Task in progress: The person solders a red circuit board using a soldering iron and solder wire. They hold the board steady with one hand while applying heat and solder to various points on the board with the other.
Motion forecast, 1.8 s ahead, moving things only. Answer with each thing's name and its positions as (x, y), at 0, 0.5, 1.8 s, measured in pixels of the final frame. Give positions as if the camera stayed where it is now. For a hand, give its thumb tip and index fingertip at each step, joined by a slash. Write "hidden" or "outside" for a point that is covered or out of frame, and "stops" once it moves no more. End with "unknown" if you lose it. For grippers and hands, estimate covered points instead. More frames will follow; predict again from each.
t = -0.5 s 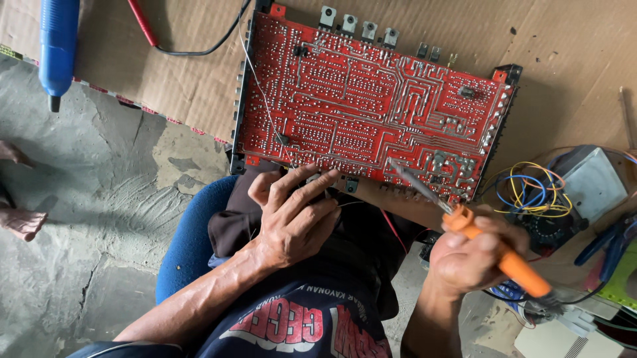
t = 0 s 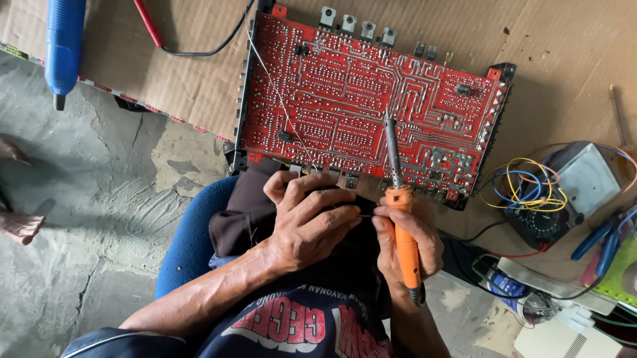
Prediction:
orange soldering iron: (400, 202) (443, 201) (432, 192)
left hand: (355, 218)/(361, 211) (341, 191)/(337, 187) (346, 191)/(339, 194)
right hand: (375, 216)/(392, 208) (442, 221)/(462, 200) (420, 209)/(439, 193)

